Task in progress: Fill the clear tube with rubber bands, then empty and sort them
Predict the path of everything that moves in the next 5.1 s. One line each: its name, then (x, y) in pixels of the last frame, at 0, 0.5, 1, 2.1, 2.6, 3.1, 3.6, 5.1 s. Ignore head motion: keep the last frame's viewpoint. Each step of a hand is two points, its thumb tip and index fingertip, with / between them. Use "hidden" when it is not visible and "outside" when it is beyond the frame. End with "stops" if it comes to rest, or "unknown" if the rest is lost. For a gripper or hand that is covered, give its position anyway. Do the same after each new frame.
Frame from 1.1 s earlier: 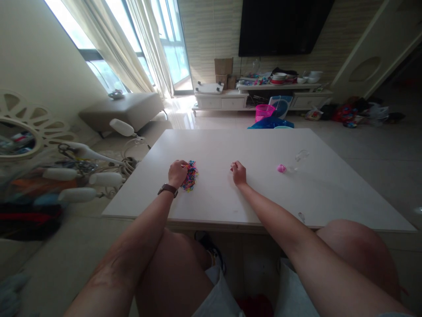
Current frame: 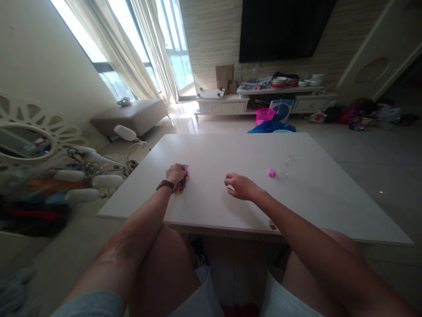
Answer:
light pink rubber band: hidden hidden (191, 171) (209, 169) stops
left hand: (184, 174)/(185, 172) (189, 178)/(190, 177) (189, 176)/(191, 174) (194, 175)/(196, 173) (210, 177)/(212, 173) (189, 172)/(192, 170) (186, 178)/(188, 177) (190, 173)/(192, 173)
right hand: (228, 188)/(228, 190) (227, 191)/(228, 193) (226, 189)/(226, 191) (230, 191)/(230, 193) (232, 193)/(231, 195) (234, 192)/(233, 194) (239, 193)/(237, 194) (239, 196)/(238, 197)

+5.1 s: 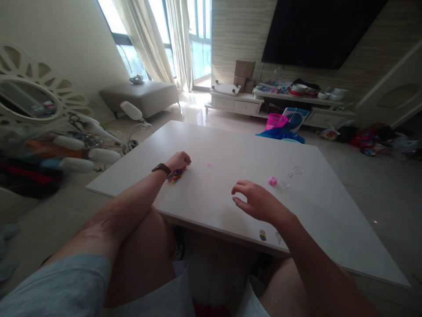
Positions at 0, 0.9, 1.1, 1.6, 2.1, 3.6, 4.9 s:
black rubber band: (190, 164) (206, 170) stops
left hand: (188, 165)/(191, 165) (206, 171)/(207, 169) (204, 170)/(205, 168) (187, 169)/(189, 168) (198, 176)/(198, 176) (180, 167)/(182, 165) (193, 164)/(195, 161)

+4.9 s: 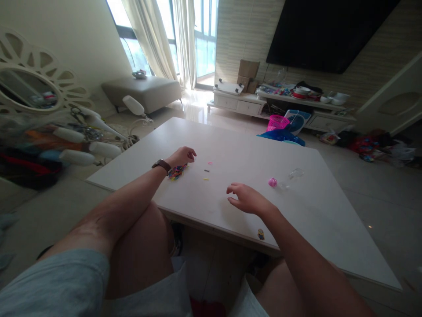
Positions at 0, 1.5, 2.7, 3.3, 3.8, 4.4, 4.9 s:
blue rubber band: (194, 159) (217, 171) (222, 174) (223, 175) (226, 166) (228, 166) (229, 167)
left hand: (194, 162)/(196, 159) (205, 172)/(207, 171) (204, 168)/(204, 166) (202, 181)/(203, 180) (196, 167)/(196, 167) (188, 159)/(187, 161) (188, 160)/(187, 161)
right hand: (230, 199)/(227, 197) (221, 184)/(216, 175) (227, 188)/(221, 180) (228, 188)/(222, 180) (226, 177)/(225, 171) (227, 177)/(227, 168) (230, 179)/(229, 171)

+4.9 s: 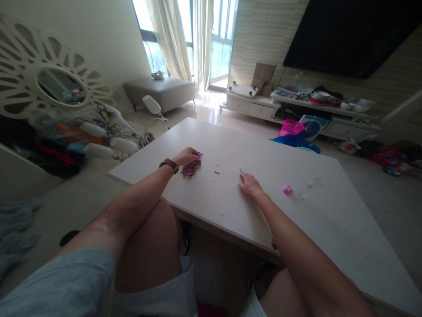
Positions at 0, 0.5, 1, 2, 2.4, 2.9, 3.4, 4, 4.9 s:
coral pink rubber band: hidden hidden hidden hidden hidden hidden hidden (197, 154) (224, 179)
left hand: (200, 160)/(199, 161) (201, 160)/(199, 161) (201, 160)/(199, 161) (192, 154)/(191, 152) (195, 156)/(195, 154) (198, 159)/(197, 158) unknown
right hand: (240, 183)/(240, 174) (238, 180)/(238, 172) (237, 180)/(236, 172) (240, 205)/(240, 184) stops

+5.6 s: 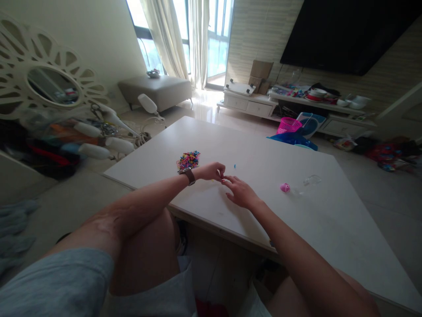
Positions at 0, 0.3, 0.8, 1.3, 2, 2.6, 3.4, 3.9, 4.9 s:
coral pink rubber band: (222, 178) (222, 178) (222, 179) (223, 180) (234, 178) stops
yellow rubber band: hidden hidden hidden hidden hidden hidden hidden (194, 157) (212, 179)
left hand: (225, 183)/(221, 177) (225, 183)/(221, 176) (225, 183)/(221, 176) (225, 182)/(223, 176) (213, 166)/(215, 165) (200, 155)/(200, 154) (194, 160)/(194, 158) (192, 158)/(193, 156) (210, 180)/(213, 179)
right hand: (228, 193)/(221, 183) (228, 193)/(221, 183) (229, 193)/(221, 184) (229, 192)/(222, 183) (232, 190)/(231, 184) (232, 191)/(231, 181) (226, 202)/(229, 183) stops

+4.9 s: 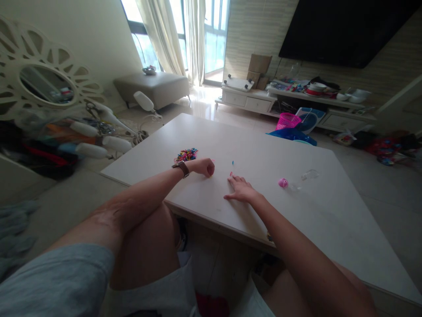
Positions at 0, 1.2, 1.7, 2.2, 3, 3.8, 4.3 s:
purple rubber band: hidden hidden hidden (195, 161) (206, 167) (216, 176) (217, 177)
left hand: (208, 177)/(211, 176) (188, 169)/(189, 168) (190, 162)/(190, 162) (190, 162)/(194, 162) (205, 171)/(207, 168) (218, 179)/(220, 172) (217, 177)/(220, 171)
right hand: (225, 198)/(227, 180) (225, 198)/(227, 180) (225, 198)/(227, 180) (224, 198)/(227, 180) (224, 197)/(225, 180) (225, 197)/(214, 177) (224, 196)/(215, 178)

